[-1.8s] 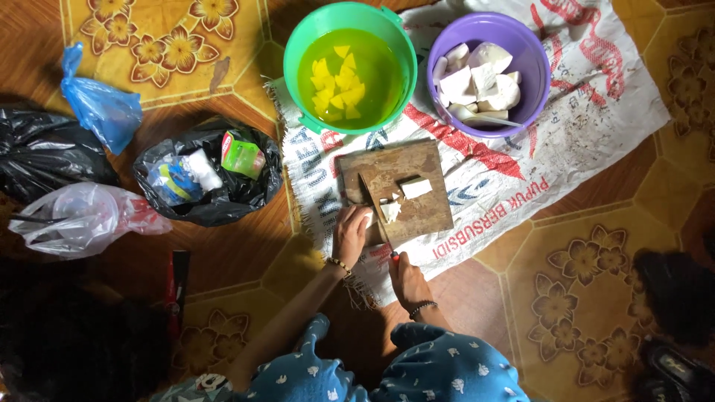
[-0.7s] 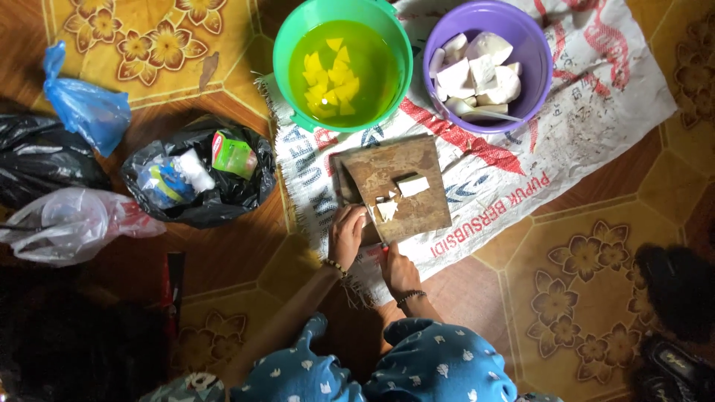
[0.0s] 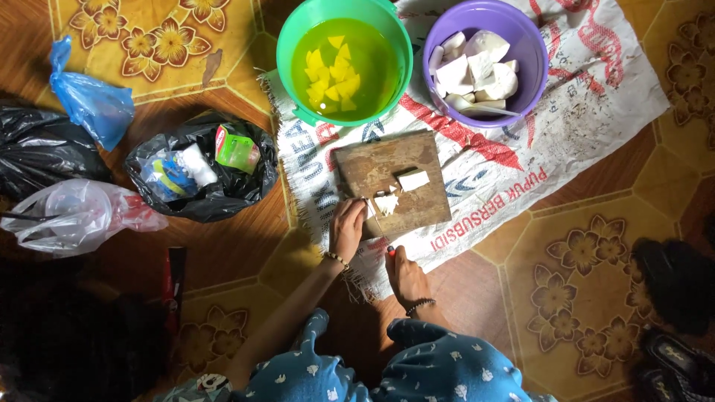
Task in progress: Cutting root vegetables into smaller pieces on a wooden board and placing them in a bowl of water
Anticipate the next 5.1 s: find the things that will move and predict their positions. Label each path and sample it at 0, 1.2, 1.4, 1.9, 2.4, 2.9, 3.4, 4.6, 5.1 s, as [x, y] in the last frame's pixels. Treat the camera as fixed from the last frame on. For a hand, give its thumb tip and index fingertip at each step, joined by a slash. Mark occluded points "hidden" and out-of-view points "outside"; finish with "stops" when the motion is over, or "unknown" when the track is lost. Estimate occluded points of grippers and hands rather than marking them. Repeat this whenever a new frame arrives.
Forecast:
knife with red handle: [377, 220] [373, 212] [372, 209] [376, 217] [377, 215] [378, 218] [372, 212] [399, 217] [433, 207]
handful of small white vegetable pieces: [387, 203] [387, 203] [387, 203] [387, 203] [387, 203] [387, 203] [387, 203] [387, 203] [397, 190]
left hand: [363, 210]/[367, 205] [366, 208]/[369, 204] [365, 209]/[369, 205] [364, 208]/[367, 202] [364, 206]/[368, 202] [365, 208]/[368, 201] [365, 206]/[369, 203] [363, 210]/[365, 205] [406, 201]/[399, 176]
right hand: [386, 256]/[392, 261] [381, 245]/[388, 249] [383, 245]/[390, 247] [386, 254]/[393, 257] [390, 251]/[396, 251] [387, 257]/[395, 258] [383, 246]/[390, 246] [407, 248]/[410, 248] [434, 240]/[430, 253]

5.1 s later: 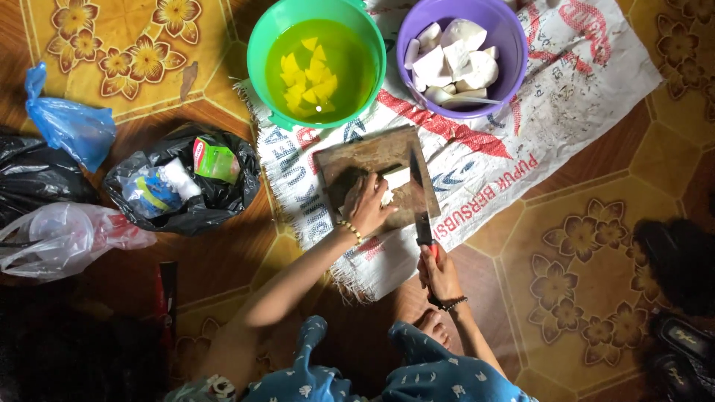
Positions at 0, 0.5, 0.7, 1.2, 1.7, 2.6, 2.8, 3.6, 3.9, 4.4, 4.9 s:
knife with red handle: [421, 212] [422, 211] [424, 215] [413, 219] [411, 217] [372, 217] [371, 220] stops
handful of small white vegetable pieces: [384, 197] [371, 180] [335, 123] [328, 72] [331, 75] hidden hidden hidden hidden hidden hidden
left hand: [395, 207]/[385, 182] [380, 189]/[376, 177] [343, 121]/[335, 105] [335, 72]/[332, 62] [321, 52]/[325, 48] [351, 206]/[354, 200] [350, 207]/[352, 197] [352, 208]/[353, 199] [352, 207]/[352, 200] stops
right hand: [425, 246]/[422, 259] [425, 251]/[423, 265] [427, 252]/[423, 267] [417, 256]/[411, 262] [414, 254]/[410, 263] [388, 253]/[393, 254] [386, 255]/[392, 256] [379, 251]/[385, 252] [381, 258]/[387, 262] [377, 251]/[381, 254] [380, 252]/[386, 257]

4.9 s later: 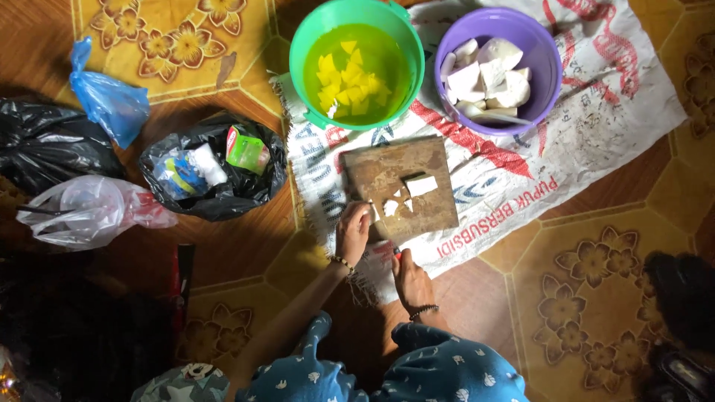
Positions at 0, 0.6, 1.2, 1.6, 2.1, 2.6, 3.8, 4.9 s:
right hand: [393, 257]/[398, 262] [391, 258]/[397, 262] [389, 257]/[393, 262] [394, 257]/[398, 261] [387, 259]/[394, 263] [394, 255]/[401, 258] [382, 247]/[391, 249] [390, 261]/[398, 267]

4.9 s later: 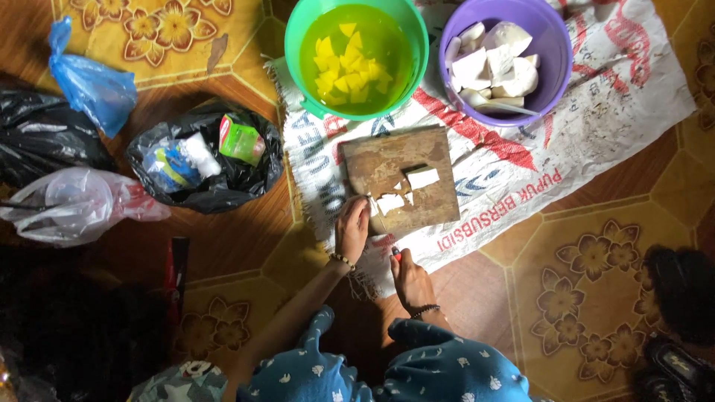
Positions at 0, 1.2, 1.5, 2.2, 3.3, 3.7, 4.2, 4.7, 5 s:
knife with red handle: [381, 222] [379, 222] [377, 221] [372, 212] [377, 213] [378, 221] [372, 211] [376, 222] [375, 220]
right hand: [389, 258]/[397, 264] [387, 261]/[396, 266] [386, 257]/[394, 261] [383, 243]/[391, 247] [390, 246]/[395, 251] [384, 259]/[393, 263] [382, 242]/[387, 246] [383, 257]/[392, 263] [382, 255]/[390, 256]

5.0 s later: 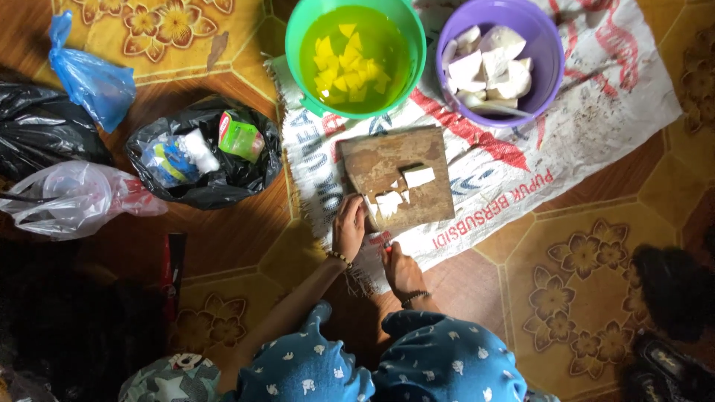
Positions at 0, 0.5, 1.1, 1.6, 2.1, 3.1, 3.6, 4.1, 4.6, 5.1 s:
right hand: [380, 252]/[388, 254] [381, 237]/[388, 241] [381, 249]/[388, 256] [373, 239]/[383, 242] [380, 251]/[388, 257] [383, 242]/[390, 246] [378, 247]/[385, 251] [387, 244]/[389, 251] [379, 252]/[385, 260] [378, 237]/[384, 244]

